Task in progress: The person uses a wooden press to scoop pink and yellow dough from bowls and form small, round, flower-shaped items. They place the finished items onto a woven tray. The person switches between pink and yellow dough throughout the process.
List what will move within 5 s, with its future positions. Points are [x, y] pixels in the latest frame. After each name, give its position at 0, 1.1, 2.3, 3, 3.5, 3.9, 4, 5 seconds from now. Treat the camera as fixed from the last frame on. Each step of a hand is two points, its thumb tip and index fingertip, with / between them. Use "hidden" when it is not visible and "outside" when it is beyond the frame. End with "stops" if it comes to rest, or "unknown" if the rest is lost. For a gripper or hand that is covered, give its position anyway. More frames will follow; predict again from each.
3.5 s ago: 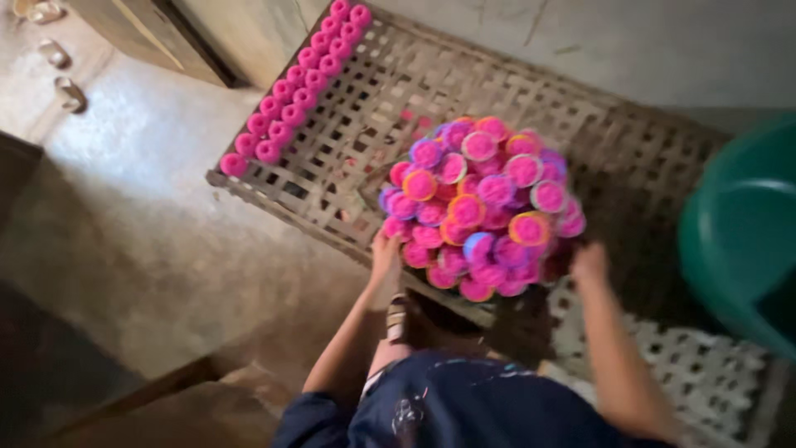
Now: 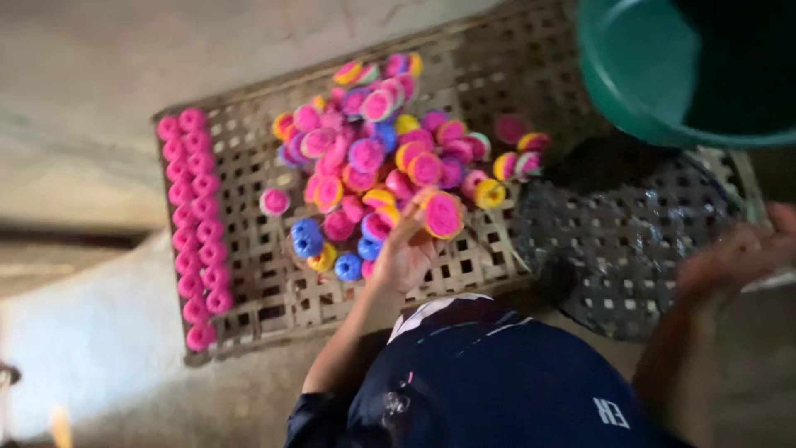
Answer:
round perforated metal steamer tray: [628, 243] [524, 264] stops
yellow plastic mold: [442, 214] [359, 225] [374, 242] [377, 228] [379, 227] [384, 231] [382, 230] hidden
yellow plastic mold: hidden hidden [351, 223] [365, 209] [365, 208] [369, 214] [368, 211] [374, 229]
blue plastic mold: hidden hidden [398, 200] [400, 214] [402, 218] [408, 220] [412, 215] hidden
pink flower-shaped dough piece: [443, 214] [364, 224] [372, 242] [377, 227] [379, 227] [384, 232] [382, 230] hidden
left hand: [416, 212]/[430, 187] [364, 229]/[361, 208] [383, 233]/[381, 220] [392, 221]/[395, 211] [389, 220]/[394, 211] [399, 227]/[399, 215] [392, 225]/[391, 212] [375, 199]/[395, 200]
right hand: [711, 210]/[722, 204] [373, 219]/[373, 209] [396, 209]/[400, 185] [399, 218]/[398, 211] [397, 219]/[398, 212] [400, 226]/[402, 218] [405, 218]/[407, 211] [381, 229]/[380, 214]

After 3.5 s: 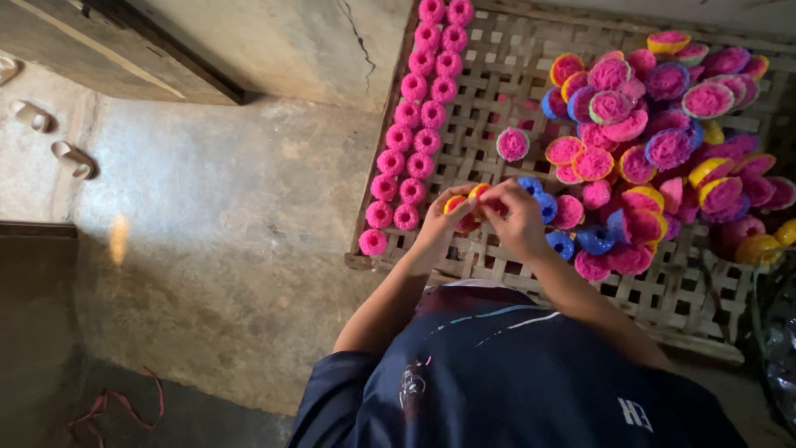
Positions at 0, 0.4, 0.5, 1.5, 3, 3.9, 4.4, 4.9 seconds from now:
yellow plastic mold: [455, 205] [460, 212] [458, 210] hidden [448, 183] [465, 186] [431, 169] [442, 173]
yellow plastic mold: [479, 194] [482, 203] [481, 198] [489, 223] stops
blue plastic mold: [496, 207] [497, 208] [503, 203] hidden [510, 197] [479, 185] [444, 171] [452, 169]
pale green plastic mold: [512, 144] [512, 144] [512, 144] [512, 144] [512, 144] [512, 144] [495, 151] [461, 172]
pink flower-shaped dough piece: [458, 207] [464, 213] [462, 211] hidden [386, 197] stops
pink flower-shaped dough piece: hidden hidden hidden hidden [498, 173] [481, 196] [469, 214] [469, 214]
pink flower-shaped dough piece: hidden hidden hidden hidden [511, 197] [489, 191] [433, 198] [433, 198]
pink flower-shaped dough piece: [512, 144] [512, 144] [512, 144] [512, 144] [512, 144] [512, 144] [496, 152] [469, 187]
left hand: [471, 201]/[475, 191] [480, 211]/[481, 197] [473, 207]/[472, 192] [459, 174]/[477, 179] [462, 184]/[459, 172] [483, 181]/[487, 170] [454, 166]/[443, 157] [459, 170]/[467, 160]
right hand: [485, 204]/[488, 197] [482, 211]/[487, 202] [490, 203]/[492, 196] [466, 212]/[471, 196] [505, 182]/[508, 168] [494, 198]/[494, 181] [482, 165]/[485, 127] [470, 192]/[472, 178]

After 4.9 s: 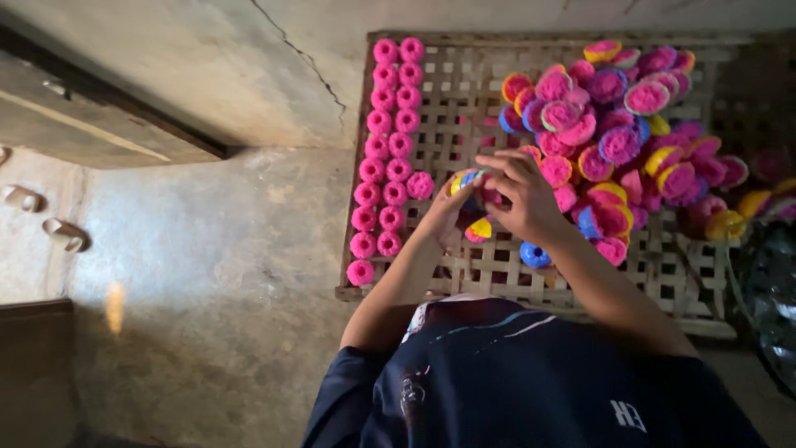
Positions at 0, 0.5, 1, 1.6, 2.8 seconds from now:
yellow plastic mold: [458, 184] [426, 194] [451, 213] [481, 236] [495, 227]
blue plastic mold: [468, 180] [439, 193] [460, 228] hidden hidden
pale green plastic mold: [479, 179] [446, 194] [456, 229] [479, 241] [504, 228]
pink flower-shaped dough piece: hidden hidden hidden [505, 229] [522, 229]
left hand: [474, 180]/[481, 170] [452, 199]/[432, 179] [450, 217]/[467, 214] [471, 224]/[494, 216] [507, 247]/[497, 204]
right hand: [487, 199]/[489, 185] [484, 218]/[488, 196] [503, 229]/[495, 201] [501, 255]/[513, 229] [528, 234]/[535, 216]

